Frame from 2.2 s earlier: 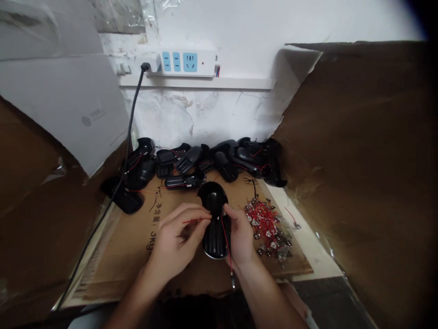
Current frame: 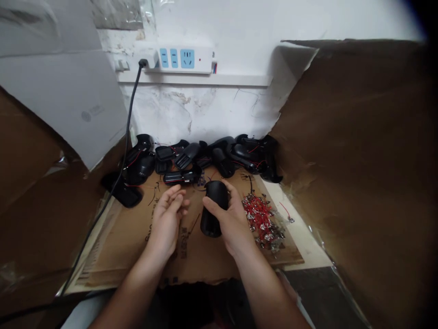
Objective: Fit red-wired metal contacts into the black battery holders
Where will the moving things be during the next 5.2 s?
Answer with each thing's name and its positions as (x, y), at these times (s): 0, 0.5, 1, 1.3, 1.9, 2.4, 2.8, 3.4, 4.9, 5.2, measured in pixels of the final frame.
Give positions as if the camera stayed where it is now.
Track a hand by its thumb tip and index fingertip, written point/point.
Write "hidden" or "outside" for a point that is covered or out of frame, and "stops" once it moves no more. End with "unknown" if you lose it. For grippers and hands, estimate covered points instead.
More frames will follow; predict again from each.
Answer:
black battery holder: (223, 163) (223, 163) (217, 159) (219, 159) (220, 177) (296, 181) (299, 179) (265, 181) (208, 211) (201, 210)
black battery holder: (182, 177) (182, 177) (182, 177) (182, 179) (180, 168) (177, 183) (177, 188) stops
red-wired metal contact: hidden hidden hidden hidden hidden hidden hidden (221, 199) (197, 208) (184, 201)
left hand: (186, 192)/(179, 187) (171, 191)/(167, 186) (180, 203)/(181, 192) (185, 197)/(186, 188) (182, 192)/(177, 178) (193, 201)/(196, 194) (238, 204)/(238, 209) (214, 197)/(215, 201) (195, 210)/(198, 212) (186, 204)/(189, 204)
right hand: (206, 194)/(221, 180) (186, 322)/(177, 304) (220, 170)/(222, 153) (224, 164)/(225, 165) (217, 183)/(227, 182) (280, 190)/(295, 186) (285, 192)/(299, 187) (260, 191)/(269, 185) (219, 195)/(207, 200) (210, 199)/(204, 197)

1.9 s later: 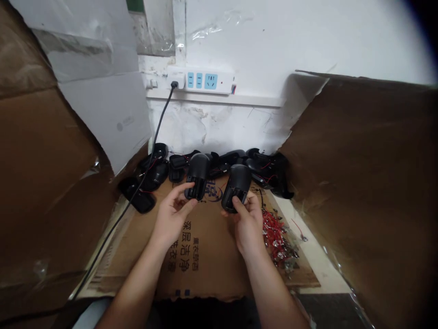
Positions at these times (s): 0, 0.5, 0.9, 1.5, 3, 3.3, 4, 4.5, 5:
black battery holder: (236, 188) (314, 198) (318, 196) (283, 196) (225, 222) (217, 220) (232, 224) (224, 226) (226, 227)
black battery holder: (197, 176) (192, 191) (192, 196) stops
red-wired metal contact: hidden hidden hidden (235, 210) (215, 217) (202, 210) (221, 220) (222, 223) (224, 226)
left hand: (199, 200)/(194, 186) (207, 210)/(210, 203) (250, 217)/(250, 222) (228, 207)/(229, 212) (213, 219)/(216, 221) (205, 213)/(206, 213) (210, 223)/(216, 221) (212, 228)/(223, 224) (215, 232)/(225, 227)
right hand: (234, 194)/(242, 193) (297, 206)/(312, 203) (303, 208)/(317, 204) (277, 205)/(286, 200) (237, 206)/(222, 210) (228, 209)/(218, 206) (246, 208)/(223, 213) (237, 208)/(217, 213) (240, 212)/(219, 212)

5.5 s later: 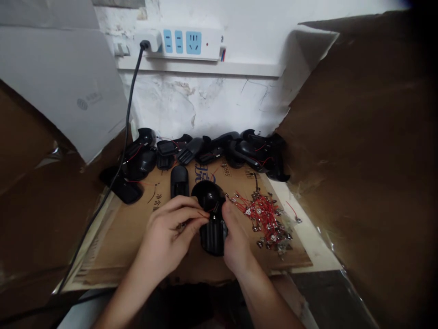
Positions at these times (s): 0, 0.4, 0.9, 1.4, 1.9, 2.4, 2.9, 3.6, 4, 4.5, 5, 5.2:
red-wired metal contact: (210, 217) (204, 216) (204, 214) (202, 208) (205, 212) (204, 216) (198, 205) (205, 199) (200, 202) (204, 206) (195, 213) (201, 217)
left hand: (203, 216)/(210, 218) (210, 220)/(193, 216) (201, 212)/(205, 212) (200, 213)/(202, 213) (201, 215)/(206, 210) (205, 220)/(207, 211) (195, 208)/(199, 202) (203, 212)/(204, 198) (200, 209)/(203, 215) (191, 208)/(197, 206) (184, 206)/(186, 201) (183, 224)/(198, 218)
right hand: (225, 201)/(206, 197) (219, 205)/(202, 193) (213, 208)/(202, 191) (213, 209)/(201, 193) (215, 205)/(204, 191) (217, 205)/(205, 193) (215, 203)/(204, 191) (215, 203)/(203, 193) (213, 203)/(203, 192) (208, 204)/(198, 197) (211, 202)/(201, 196) (213, 202)/(204, 195)

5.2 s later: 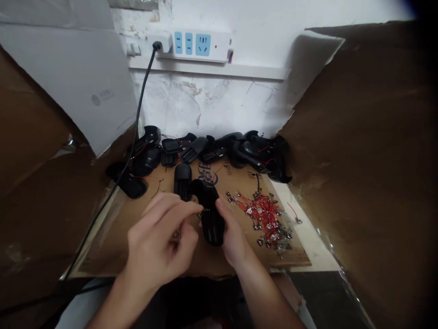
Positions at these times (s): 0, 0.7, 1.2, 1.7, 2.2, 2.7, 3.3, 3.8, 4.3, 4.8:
black battery holder: (210, 212) (211, 209) (211, 212) (209, 213) (206, 216) (207, 213) (202, 216) (198, 219) (195, 220) (208, 211)
left hand: (188, 216)/(202, 210) (199, 209)/(202, 201) (207, 218)/(210, 208) (204, 207)/(207, 200) (207, 206)/(205, 201) (211, 206)/(208, 204) (207, 208)/(204, 204) (204, 212)/(196, 207) (204, 214)/(198, 207) (198, 204)/(198, 197)
right hand: (216, 198)/(207, 192) (218, 196)/(208, 191) (215, 197)/(205, 194) (215, 198)/(203, 192) (211, 202)/(199, 191) (217, 203)/(204, 191) (209, 204)/(203, 194) (205, 211)/(203, 197) (202, 212)/(200, 199) (208, 207)/(208, 194)

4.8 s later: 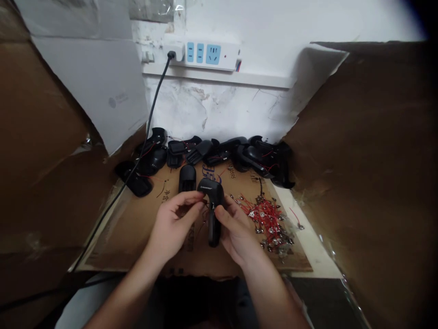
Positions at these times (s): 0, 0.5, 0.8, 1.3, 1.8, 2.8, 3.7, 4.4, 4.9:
black battery holder: (213, 211) (219, 202) (222, 224) hidden hidden hidden hidden hidden hidden
black battery holder: (188, 181) (188, 181) (188, 181) (187, 183) (196, 190) (204, 200) (207, 201) (207, 198) (212, 194)
red-wired metal contact: (207, 204) (215, 215) (221, 222) hidden hidden hidden hidden hidden hidden
red-wired metal contact: hidden hidden hidden hidden hidden hidden (232, 204) (175, 186) (186, 186)
left hand: (204, 204)/(203, 197) (210, 209)/(211, 195) (165, 192)/(165, 189) (189, 198)/(186, 185) (196, 207)/(196, 204) (194, 205)/(199, 201) (194, 206)/(200, 203) (177, 185)/(186, 186) (188, 187)/(193, 191)
right hand: (214, 207)/(213, 195) (216, 201)/(225, 191) (231, 209)/(205, 215) (219, 232)/(203, 235) (237, 181)/(235, 181) (211, 195)/(212, 188) (232, 208)/(228, 208) (200, 209)/(215, 181) (208, 208)/(221, 182)

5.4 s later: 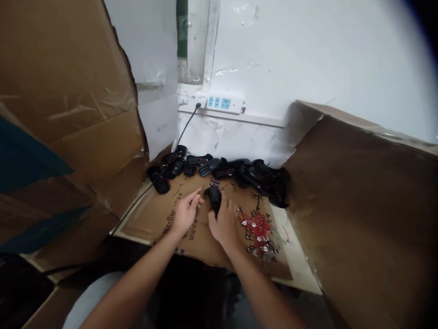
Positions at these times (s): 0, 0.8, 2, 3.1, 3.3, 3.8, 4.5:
black battery holder: (214, 199) hidden (204, 205) (202, 206) (202, 206) (201, 208) (204, 206)
red-wired metal contact: (201, 192) (196, 197) (194, 197) (198, 205) stops
left hand: (200, 195)/(202, 192) (197, 198)/(200, 196) (193, 197)/(194, 197) (194, 206)/(199, 204) (194, 207)/(199, 205) (195, 209)/(199, 206) (198, 208)/(202, 208)

